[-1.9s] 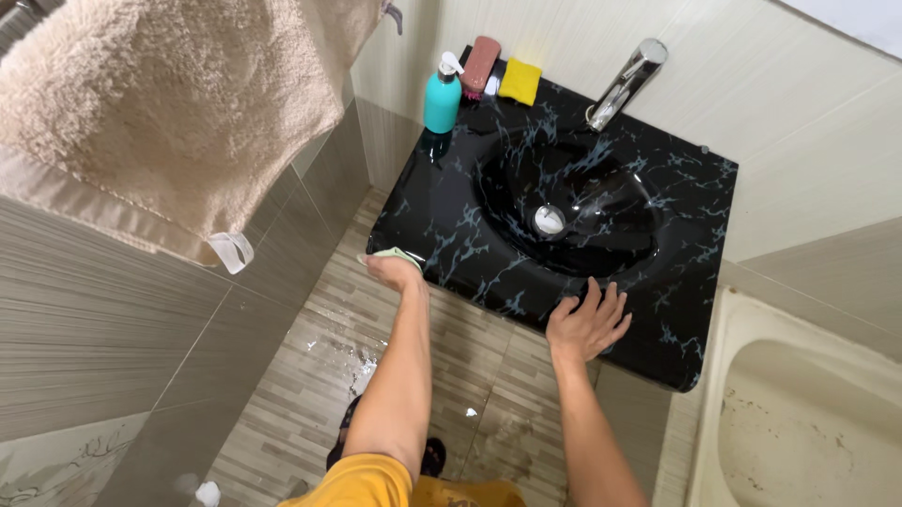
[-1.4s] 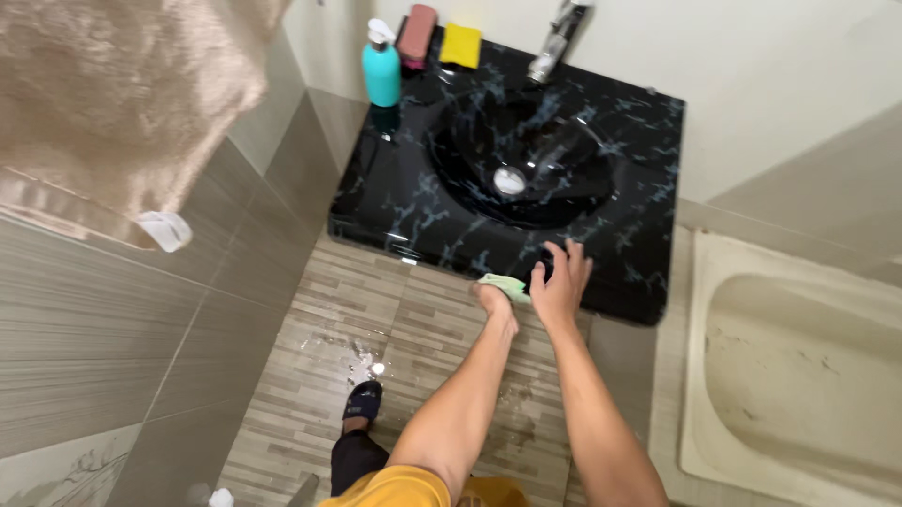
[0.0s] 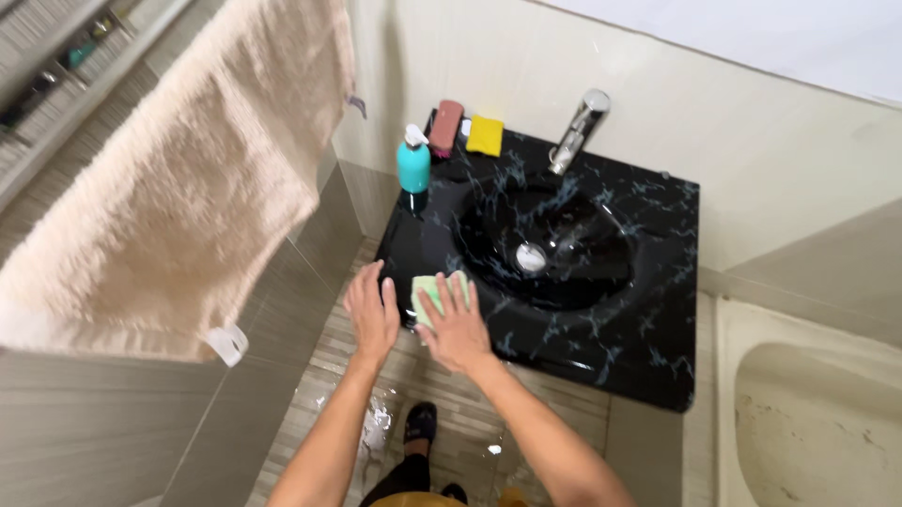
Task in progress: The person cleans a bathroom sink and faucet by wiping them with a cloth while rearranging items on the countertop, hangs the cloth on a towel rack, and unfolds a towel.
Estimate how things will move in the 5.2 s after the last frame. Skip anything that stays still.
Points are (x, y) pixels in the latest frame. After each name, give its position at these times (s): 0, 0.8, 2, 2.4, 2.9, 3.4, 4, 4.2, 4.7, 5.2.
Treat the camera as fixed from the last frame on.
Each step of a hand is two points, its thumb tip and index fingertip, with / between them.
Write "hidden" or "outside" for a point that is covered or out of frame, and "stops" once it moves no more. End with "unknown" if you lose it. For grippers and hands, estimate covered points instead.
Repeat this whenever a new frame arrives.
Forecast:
light green cloth: (437, 294) (453, 246) (538, 299) stops
turquoise soap pump bottle: (413, 163) (413, 163) (519, 202) (612, 256) (718, 196) (701, 191) (618, 149) (617, 146) (628, 153) (628, 153)
pink scrub brush: (445, 127) (445, 127) (445, 127) (445, 127) (458, 115) (452, 120) (522, 182) (533, 190) (588, 206) (673, 216)
left hand: (388, 284)/(379, 264) (410, 255)/(391, 229) (523, 207)/(513, 184) (621, 271)/(619, 229) (474, 143)/(471, 132) (463, 138)/(449, 126) (527, 204)/(512, 191) (538, 212)/(521, 198) (588, 233)/(574, 214) (660, 242)/(666, 223)
right hand: (418, 324)/(422, 286) (446, 257)/(470, 236) (560, 275)/(559, 262) (592, 282)/(622, 247) (697, 205)/(736, 190) (685, 200)/(722, 188) (600, 162)/(632, 143) (599, 159)/(630, 140) (629, 197)/(627, 208) (666, 235)/(680, 226)

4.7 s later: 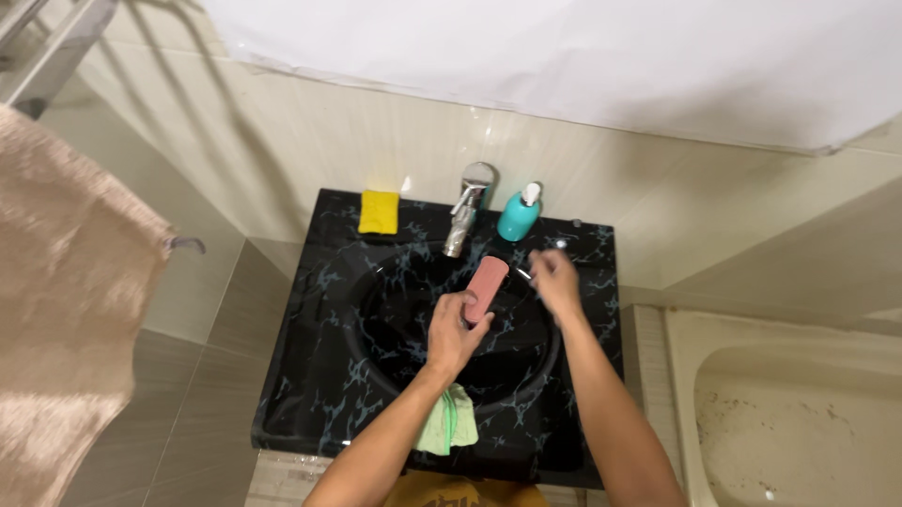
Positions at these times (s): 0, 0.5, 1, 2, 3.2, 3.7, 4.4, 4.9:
light green cloth: (448, 420) (448, 420) (448, 420) (448, 420) (444, 414) (369, 399) (299, 285) (271, 379)
pink scrub brush: (483, 287) (571, 277) (600, 246) stops
yellow sponge: (378, 213) (378, 213) (378, 213) (383, 223) (561, 251) (558, 239) stops
left hand: (489, 316)/(471, 298) (564, 310)/(567, 289) (601, 276)/(604, 258) (383, 241)/(384, 234) (473, 440)/(465, 402) (382, 437)/(391, 390) (332, 299)/(304, 269) (289, 386)/(271, 373)
right hand: (531, 255)/(534, 264) (575, 290)/(588, 277) (612, 258)/(616, 245) (529, 314)/(526, 309) (563, 267)/(566, 255) (495, 323)/(493, 311) (425, 405)/(433, 378) (433, 399)/(437, 373)

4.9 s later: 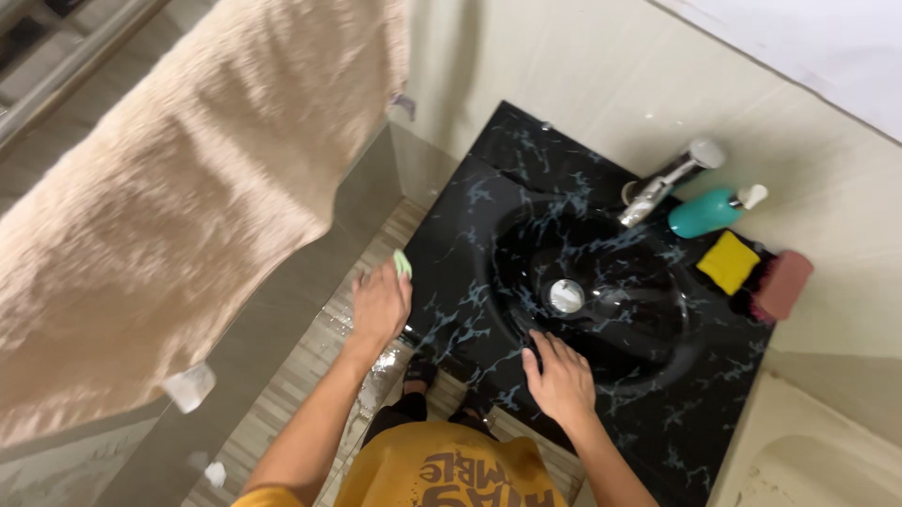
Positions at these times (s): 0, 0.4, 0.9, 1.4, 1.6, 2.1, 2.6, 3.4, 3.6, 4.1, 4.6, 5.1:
light green cloth: (400, 266) (352, 262) (578, 209) (590, 149) (533, 125) (532, 128) (469, 123) (412, 287) (423, 273) (472, 177) (475, 147) (387, 281)
left hand: (405, 279)/(392, 259) (350, 270)/(349, 267) (457, 241)/(453, 203) (434, 244)/(429, 205) (432, 243)/(427, 205) (430, 241)/(426, 206) (416, 227)/(396, 193) (345, 225)/(377, 219) (423, 266)/(433, 256) (501, 207)/(507, 172) (492, 159)/(463, 131) (406, 270)/(392, 269)
right hand: (526, 353)/(536, 331) (520, 346)/(529, 325) (552, 223)/(556, 216) (553, 147)/(589, 139) (496, 135)/(530, 121) (495, 166)/(521, 135) (452, 169)/(452, 136) (467, 260)/(443, 245) (497, 251)/(504, 235) (468, 310)/(493, 290) stops

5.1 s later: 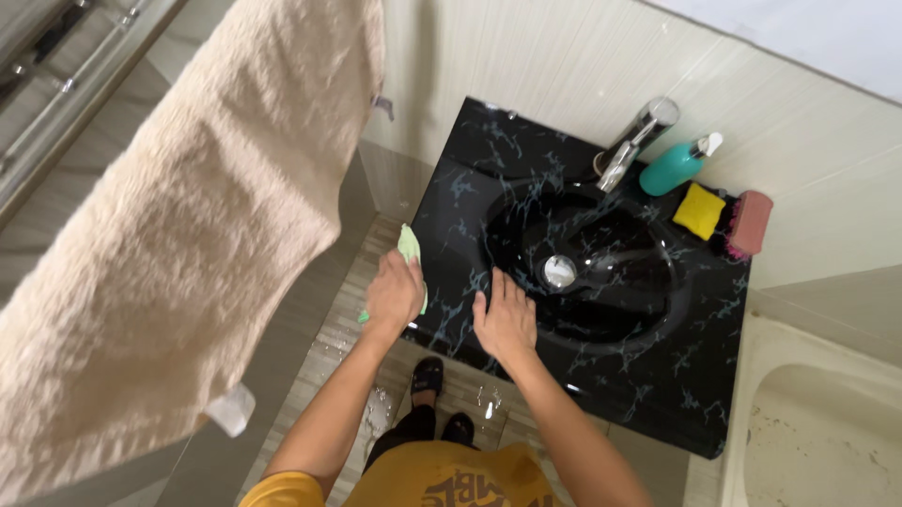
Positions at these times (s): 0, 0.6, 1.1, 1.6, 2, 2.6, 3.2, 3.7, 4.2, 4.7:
light green cloth: (404, 268) (380, 297) (471, 290) (566, 238) (598, 255) (604, 249) (625, 234) (646, 219) hidden hidden
left hand: (415, 260)/(400, 263) (370, 300)/(376, 292) (485, 313)/(475, 277) (583, 237)/(572, 225) (595, 225)/(601, 231) (647, 209)/(647, 229) (618, 205)/(617, 209) (709, 174)/(718, 192) (670, 162)/(647, 200) (584, 172)/(592, 202)
right hand: (480, 294)/(500, 267) (481, 300)/(500, 272) (508, 316)/(520, 262) (588, 256)/(588, 242) (602, 237)/(588, 234) (578, 239)/(586, 240) (567, 238)/(572, 238) (620, 231)/(616, 238) (577, 225)/(579, 219) (566, 240)/(571, 242)

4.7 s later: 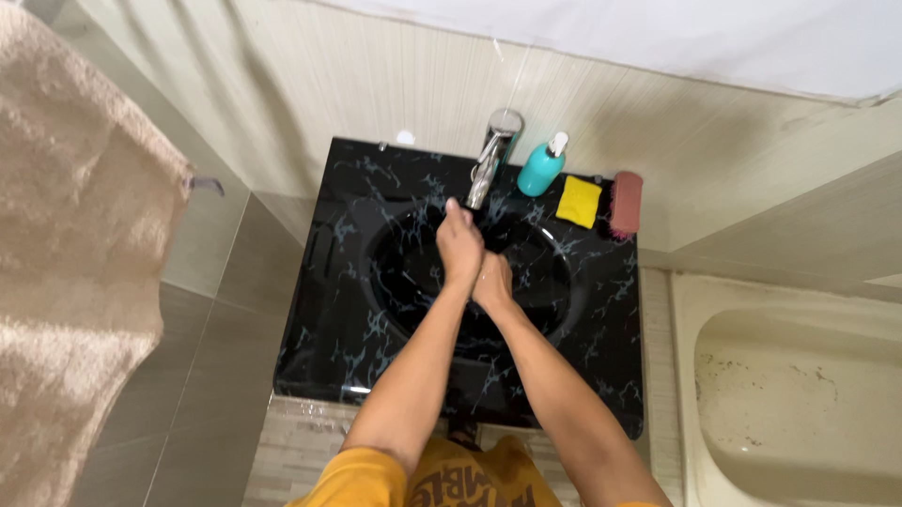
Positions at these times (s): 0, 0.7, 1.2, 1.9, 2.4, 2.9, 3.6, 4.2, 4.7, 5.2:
light green cloth: hidden (461, 335) (484, 317) (460, 323) (475, 223) (494, 117) (499, 120) (504, 113) (506, 111) (499, 121)
left hand: (450, 201)/(470, 225) (461, 345)/(466, 320) (464, 335)/(450, 318) (470, 293)/(469, 288) (461, 165)/(452, 159) (518, 44)/(513, 56) (490, 94)/(510, 87) (498, 93)/(506, 96) (493, 87)/(497, 102) (481, 112)/(481, 119)
right hand: (462, 264)/(469, 264) (477, 345)/(476, 327) (517, 305)/(514, 302) (488, 314)/(483, 306) (528, 222)/(528, 224) (504, 123)/(500, 108) (504, 111)/(505, 97) (526, 103)/(504, 99) (519, 122)/(519, 109) (530, 125)/(507, 139)

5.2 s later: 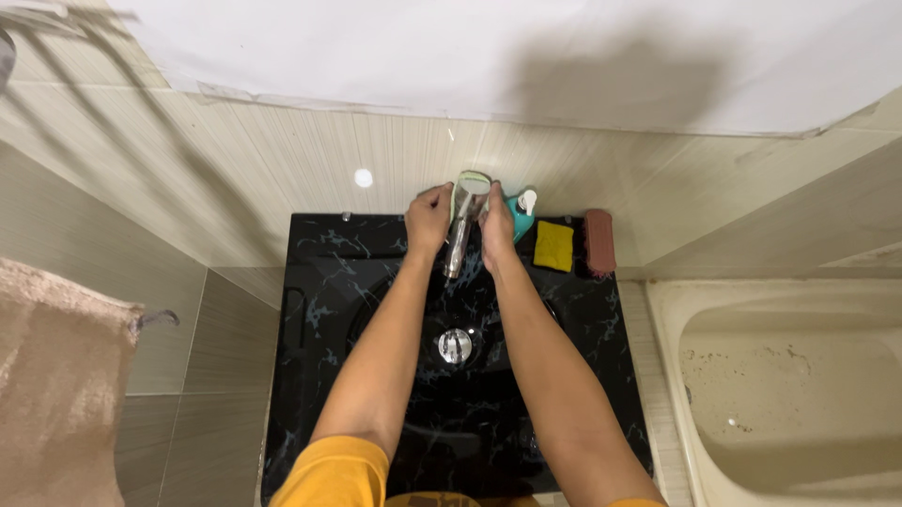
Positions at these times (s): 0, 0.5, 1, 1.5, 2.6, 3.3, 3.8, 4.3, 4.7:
light green cloth: (467, 184) (479, 219) (474, 235) (450, 227) (452, 280) (459, 296) (457, 280) (445, 317) (449, 215)
left hand: (448, 182)/(448, 187) (470, 222)/(463, 184) (463, 211)/(462, 184) (460, 257)/(450, 241) (428, 262)/(430, 256) (448, 296)/(442, 291) (442, 272)/(437, 273) (419, 298)/(413, 300) (437, 218)/(445, 206)
right hand: (498, 183)/(477, 197) (492, 214)/(488, 208) (480, 234)/(475, 229) (480, 234)/(472, 239) (481, 247)/(455, 261) (485, 291)/(484, 282) (482, 273)/(483, 264) (482, 322)/(478, 312) (482, 347)/(476, 338)

